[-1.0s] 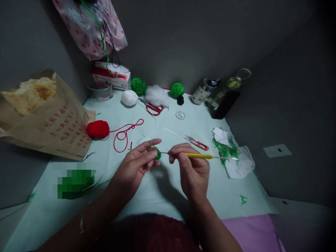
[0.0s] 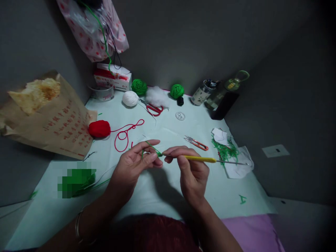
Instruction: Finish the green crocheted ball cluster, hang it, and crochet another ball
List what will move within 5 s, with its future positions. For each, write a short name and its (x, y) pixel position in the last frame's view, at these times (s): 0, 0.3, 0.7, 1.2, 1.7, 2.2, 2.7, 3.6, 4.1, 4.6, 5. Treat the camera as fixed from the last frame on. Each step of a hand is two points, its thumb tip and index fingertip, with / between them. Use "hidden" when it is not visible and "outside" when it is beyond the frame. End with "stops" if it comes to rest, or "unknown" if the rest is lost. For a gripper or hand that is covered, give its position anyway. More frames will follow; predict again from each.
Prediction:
yellow-handled crochet hook: (201, 159) (195, 178) (195, 155) (193, 152) (207, 189) (230, 221) (182, 143) (201, 150) (212, 155) (190, 193) (206, 161)
small green crochet piece: (159, 155) (159, 156) (158, 156) (152, 153) (164, 190) (178, 205) (156, 150) (172, 153) (172, 154) stops
green yarn ball: (77, 182) (77, 182) (77, 182) (77, 182) (77, 182) (120, 150) (147, 113) stops
left hand: (159, 152)/(158, 142) (161, 156)/(159, 142) (158, 153)/(159, 141) (154, 152)/(156, 143) (165, 180)/(159, 179) (180, 196)/(174, 193) (158, 144)/(156, 146) (175, 152)/(171, 140) (173, 152)/(170, 141) (175, 157)/(169, 138) (176, 156)/(172, 140)
right hand: (180, 156)/(171, 156) (170, 165)/(161, 160) (177, 153)/(169, 154) (173, 153)/(166, 154) (122, 168)/(113, 154) (117, 163)/(113, 140) (167, 156)/(166, 136) (186, 148)/(180, 146) (192, 153)/(184, 154) (174, 168)/(169, 160) (186, 156)/(180, 154)

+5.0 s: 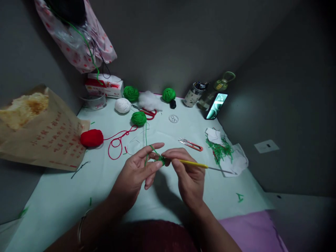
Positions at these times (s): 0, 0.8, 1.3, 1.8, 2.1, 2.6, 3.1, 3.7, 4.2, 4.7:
yellow-handled crochet hook: (193, 164) (196, 152) (174, 193) (185, 180) (196, 159) (197, 152) (178, 195) (191, 166) (190, 158) (197, 160)
right hand: (175, 160)/(168, 158) (182, 152)/(174, 155) (167, 169)/(159, 164) (167, 164)/(161, 158) (178, 156)/(172, 157) (183, 153)/(175, 157) (164, 171)/(156, 166) (170, 161)/(163, 157) (173, 156)/(167, 155) (180, 159)/(171, 160)

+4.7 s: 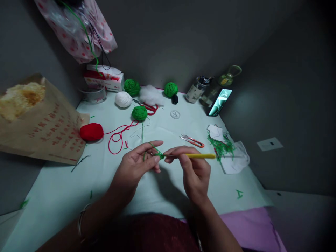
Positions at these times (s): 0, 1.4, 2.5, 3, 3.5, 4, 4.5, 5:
yellow-handled crochet hook: (200, 156) (193, 147) (173, 193) (190, 159) (199, 153) (193, 147) (199, 167) (173, 189)
right hand: (182, 155)/(173, 155) (179, 147)/(172, 149) (162, 167)/(154, 160) (174, 154)/(167, 154) (179, 151)/(173, 151) (181, 147)/(173, 150) (178, 163)/(169, 161) (164, 168)/(157, 161)

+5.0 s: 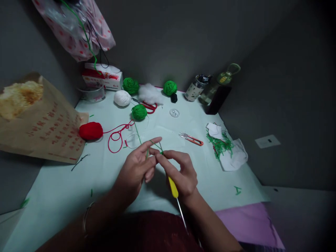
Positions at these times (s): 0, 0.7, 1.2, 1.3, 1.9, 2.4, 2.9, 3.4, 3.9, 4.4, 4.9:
yellow-handled crochet hook: (173, 186) (193, 152) (202, 152) (203, 152) (198, 164) (182, 186) (192, 163) (189, 159) (188, 153) (191, 147) (199, 144)
small green crochet piece: (160, 154) (162, 154) (161, 156) (161, 156) (159, 150) (161, 155) (162, 156) (162, 152) (160, 147) (162, 148) (160, 152)
left hand: (163, 155)/(162, 140) (163, 153)/(164, 141) (163, 156)/(160, 139) (162, 157)/(160, 141) (161, 150)/(155, 135) (163, 154)/(165, 142) (165, 155)/(162, 138) (166, 154)/(162, 136) (162, 146)/(158, 131) (163, 147)/(163, 135) (161, 151)/(161, 138)
right hand: (164, 166)/(157, 159) (176, 150)/(170, 148) (183, 152)/(175, 154) (183, 153)/(174, 154) (176, 157)/(168, 155) (168, 163)/(162, 158) (174, 157)/(167, 155) (171, 151)/(165, 150) (171, 149)/(165, 146) (173, 144)/(168, 142) (183, 146)/(175, 148)

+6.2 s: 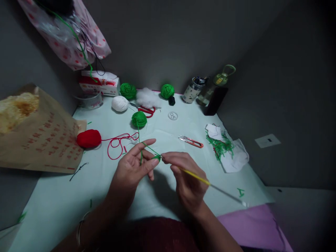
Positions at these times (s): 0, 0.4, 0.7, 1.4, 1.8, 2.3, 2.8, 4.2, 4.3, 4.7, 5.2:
yellow-handled crochet hook: (196, 177) (195, 183) (204, 161) (197, 156) (192, 148) (189, 188) (190, 161) (179, 188) (170, 188) (190, 160) (188, 158)
left hand: (161, 158)/(155, 141) (161, 158)/(162, 144) (159, 159)/(161, 145) (159, 155)/(158, 141) (160, 157)/(160, 144) (160, 161)/(156, 145) (163, 159)/(163, 145) (161, 159)/(156, 141) (160, 158)/(159, 142) (162, 155)/(159, 140) (162, 156)/(162, 144)
right hand: (172, 167)/(165, 161) (171, 169)/(164, 162) (186, 158)/(178, 158) (177, 155)/(171, 154) (180, 148)/(173, 151) (169, 169)/(160, 164) (172, 156)/(165, 155) (165, 168)/(155, 160) (163, 169)/(154, 161) (170, 158)/(162, 154) (173, 154)/(165, 154)

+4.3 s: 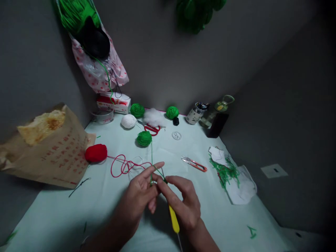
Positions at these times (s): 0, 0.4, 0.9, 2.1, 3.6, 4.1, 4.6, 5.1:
yellow-handled crochet hook: (174, 218) (194, 187) (193, 184) (193, 184) (200, 183) (196, 180) (204, 180) (198, 181)
right hand: (167, 194)/(159, 184) (174, 182)/(167, 178) (177, 179)/(170, 178) (177, 180)/(170, 179) (182, 180)/(174, 180) (179, 178)/(172, 175) (187, 179)/(178, 181) (181, 180)/(173, 180)

